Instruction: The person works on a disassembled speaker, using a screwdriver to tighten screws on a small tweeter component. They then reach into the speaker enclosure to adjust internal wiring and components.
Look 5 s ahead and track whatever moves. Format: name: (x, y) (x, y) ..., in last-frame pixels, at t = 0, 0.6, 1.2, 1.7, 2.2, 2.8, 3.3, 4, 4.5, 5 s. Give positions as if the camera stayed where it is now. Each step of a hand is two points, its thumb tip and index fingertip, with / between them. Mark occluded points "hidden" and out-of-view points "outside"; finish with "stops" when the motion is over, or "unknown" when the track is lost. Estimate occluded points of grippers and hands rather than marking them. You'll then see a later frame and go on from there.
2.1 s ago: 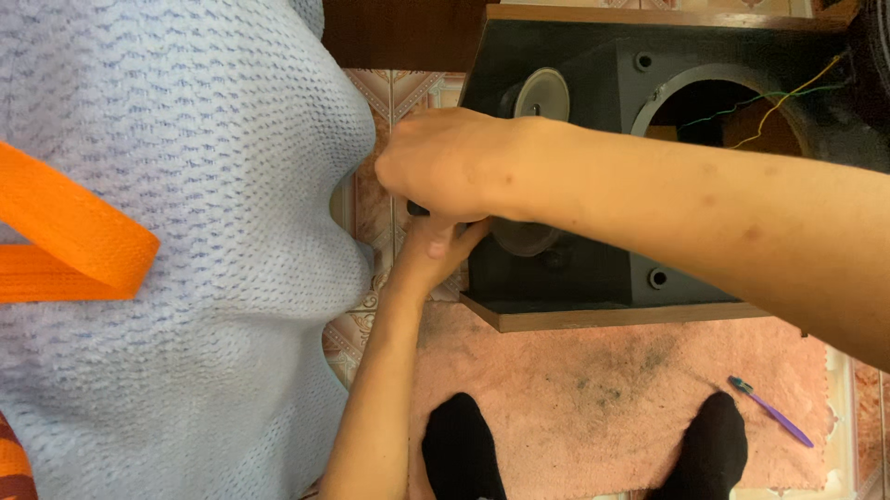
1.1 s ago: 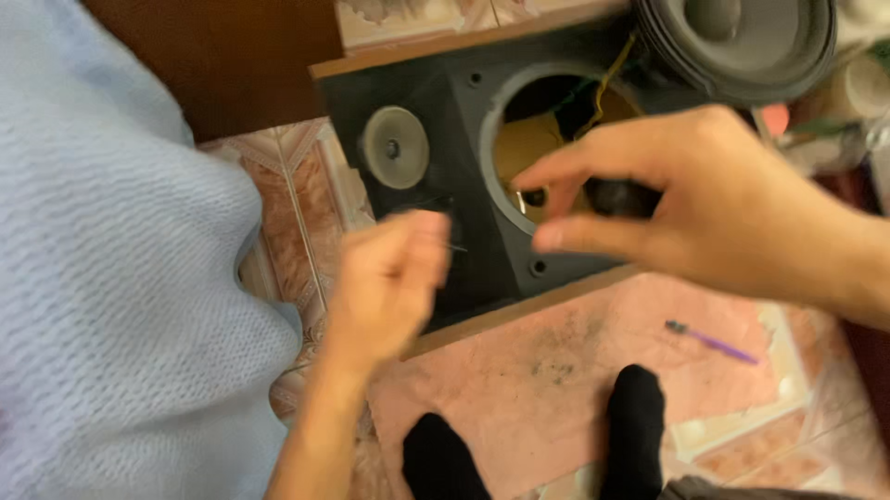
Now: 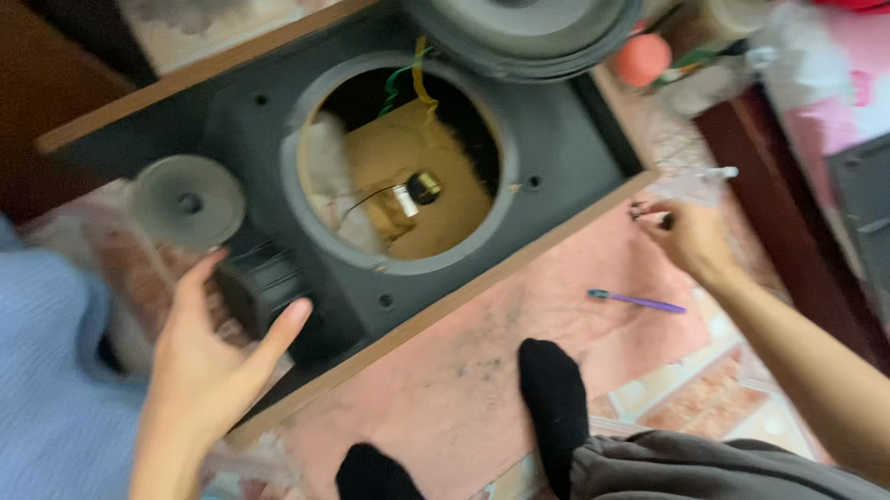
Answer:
black ribbed tweeter: (261, 289) (230, 298) (227, 313) (230, 314) (239, 302) (209, 319) (214, 308) (239, 293) stops
black-handled screwdriver: (666, 221) (673, 247) (626, 292) (610, 311) (612, 314) (381, 186) (403, 168) (409, 151) (411, 151) (418, 158)
left hand: (299, 319)/(229, 262) (271, 333)/(218, 275) (269, 354)/(200, 295) (274, 354)/(202, 299) (279, 345)/(213, 274) (268, 354)/(197, 282) (256, 340)/(204, 264) (258, 329)/(227, 266) (257, 330)/(222, 272) (263, 331)/(226, 262)
right hand: (641, 230)/(646, 218) (623, 268)/(618, 260) (577, 320)/(551, 300) (564, 343)/(534, 318) (566, 347)/(530, 319) (283, 327)/(231, 269) (297, 306)/(267, 247) (303, 300)/(291, 239) (303, 299)/(291, 239) (306, 308)/(285, 244)

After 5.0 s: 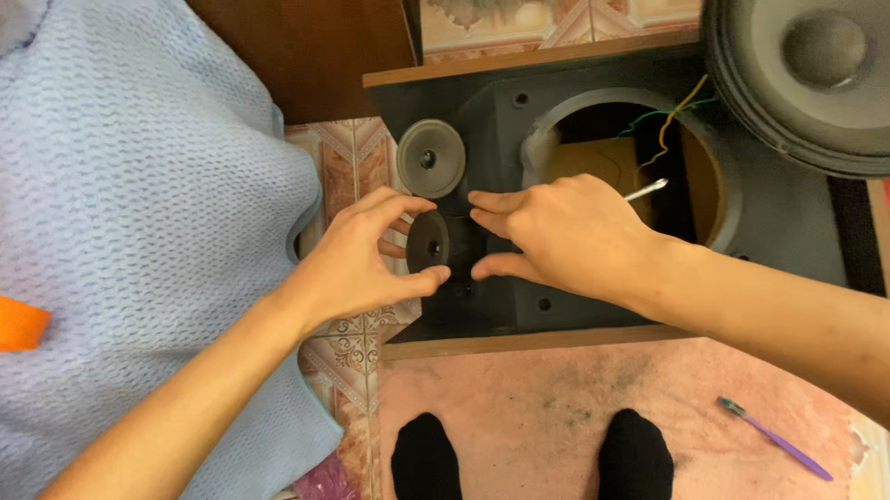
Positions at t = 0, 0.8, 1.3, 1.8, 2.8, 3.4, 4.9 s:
black ribbed tweeter: (439, 244) (449, 250) (450, 246) (450, 248) (452, 250) (434, 255) (463, 246)
black-handled screwdriver: (633, 196) (734, 465) (691, 455) (695, 453) stops
left hand: (446, 283)/(439, 217) (448, 295)/(439, 219) (455, 284)/(441, 215) (459, 290)/(437, 220) (453, 294)/(426, 225) (430, 297)/(403, 229) (473, 290)/(452, 216)
right hand: (480, 280)/(482, 221) (690, 475)/(721, 498) (669, 460)/(688, 475) (672, 457)/(690, 468) (685, 466)/(678, 462) (564, 214)/(522, 223) (540, 251)/(519, 247)

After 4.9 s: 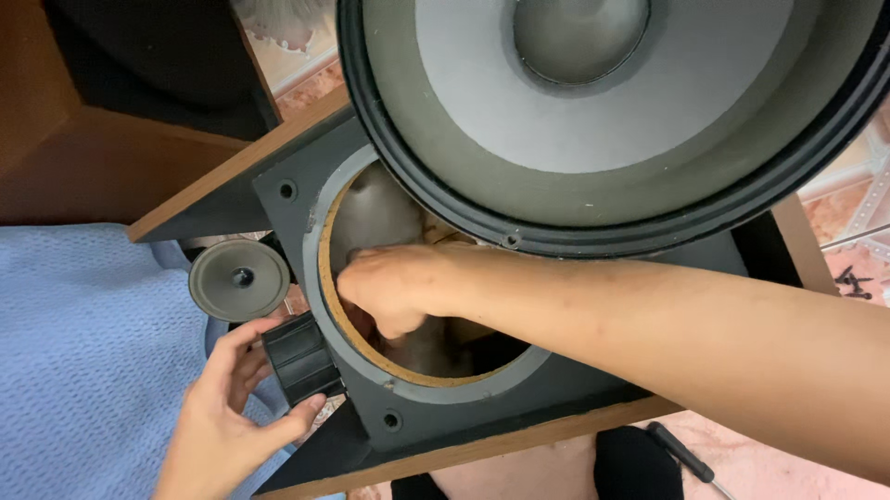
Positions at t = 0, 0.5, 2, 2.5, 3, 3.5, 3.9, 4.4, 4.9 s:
thin red and black wires: hidden hidden (381, 316) (384, 302) (367, 315) (378, 317) (378, 301) (371, 300) (366, 294)
right hand: (396, 328)/(381, 324) (395, 367)/(387, 342) (394, 333)/(393, 331) (385, 333)/(402, 313) (417, 302)/(398, 324) (374, 303)/(391, 292) (355, 282)/(400, 317) (397, 300)/(439, 295) (381, 295)/(346, 271)

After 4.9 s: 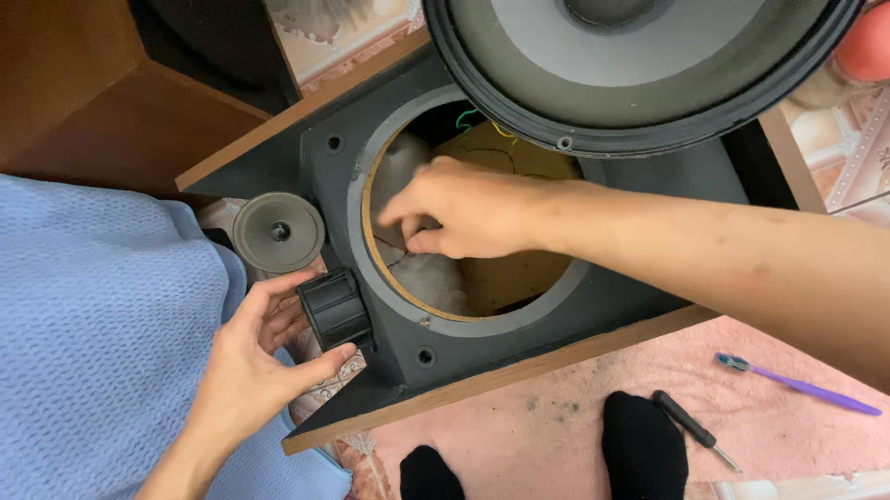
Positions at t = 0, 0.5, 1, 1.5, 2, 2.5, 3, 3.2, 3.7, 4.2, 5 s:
black ribbed tweeter: (334, 308) (327, 317) (304, 326) (298, 336) (288, 337) (296, 336) (288, 334) stops
thin red and black wires: (399, 250) (401, 265) (409, 273) (407, 270) (405, 267) (403, 263) (410, 273) (410, 270) (415, 255) (411, 256) (419, 260)
left hand: (351, 359)/(320, 283) (340, 371)/(306, 298) (317, 376)/(289, 304) (312, 398)/(267, 322) (301, 401)/(257, 321) (308, 397)/(266, 320) (297, 398)/(259, 318) (294, 399)/(255, 320) (296, 388)/(261, 318) (299, 392)/(265, 317) (291, 385)/(268, 322)
right hand: (414, 250)/(379, 230) (421, 274)/(412, 290) (404, 305)/(405, 316) (408, 299)/(400, 301) (426, 303)/(431, 300) (422, 269)/(412, 272) (428, 267)/(453, 273) (435, 255)/(437, 268) (414, 263)/(419, 237) (461, 288)/(436, 272) (434, 259)/(425, 258)

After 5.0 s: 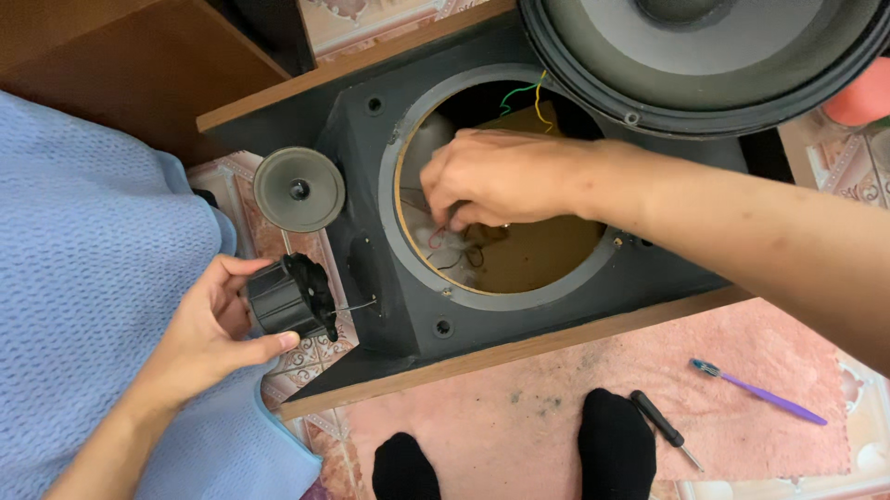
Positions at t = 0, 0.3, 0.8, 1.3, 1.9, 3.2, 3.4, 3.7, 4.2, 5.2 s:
black ribbed tweeter: (289, 299) (290, 296) (292, 298) (293, 299) (294, 299) (309, 292) (305, 293) (296, 295) (297, 299) (273, 292)
thin red and black wires: (442, 233) (439, 228) (439, 227) (435, 223) (432, 218) (448, 201) (451, 186) (444, 179) (449, 199) (445, 242)
left hand: (292, 349)/(273, 283) (292, 348)/(272, 280) (296, 356)/(273, 277) (296, 356)/(274, 277) (299, 355)/(276, 275) (318, 350)/(293, 268) (313, 351)/(289, 268) (304, 355)/(277, 269) (308, 355)/(278, 274) (287, 351)/(257, 259)
right hand: (456, 234)/(447, 233) (457, 217)/(475, 218) (433, 209)/(446, 216) (438, 218)/(437, 210) (428, 214)/(430, 207) (453, 220)/(458, 212) (473, 208)/(456, 185) (452, 172)/(436, 164) (458, 205)/(441, 187) (434, 274)/(424, 281)

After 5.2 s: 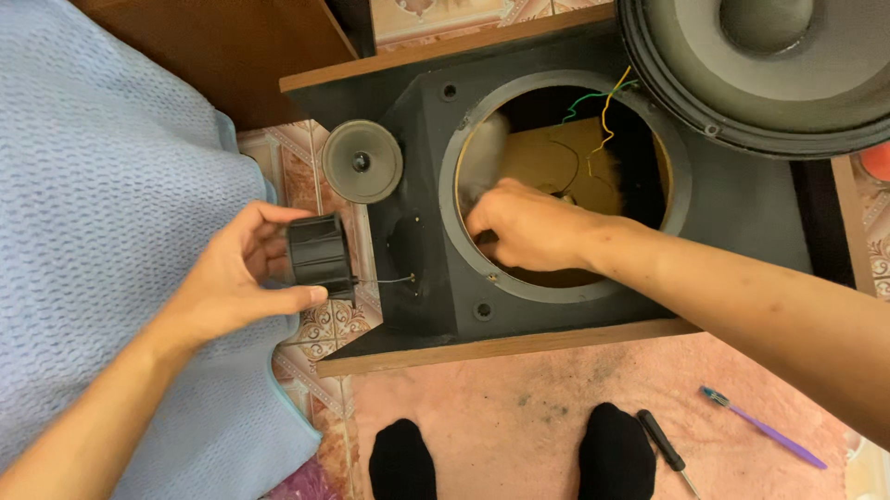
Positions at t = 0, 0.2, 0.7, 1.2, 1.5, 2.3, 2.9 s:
black ribbed tweeter: (320, 257) (313, 256) (281, 255) (290, 262) (294, 271) (256, 258) (288, 259)
thin red and black wires: (480, 239) (481, 237) (474, 213) hidden hidden hidden (465, 225)
left hand: (326, 316)/(309, 224) (318, 317)/(301, 223) (280, 302)/(263, 229) (297, 309)/(272, 232) (299, 291)/(285, 236) (228, 286)/(247, 229) (246, 263)/(280, 226)
right hand: (475, 264)/(464, 269) (492, 263)/(475, 267) (483, 213)/(467, 215) (419, 273)/(418, 256) (396, 279)/(406, 283) (379, 296)/(366, 289) (372, 294)/(373, 283)

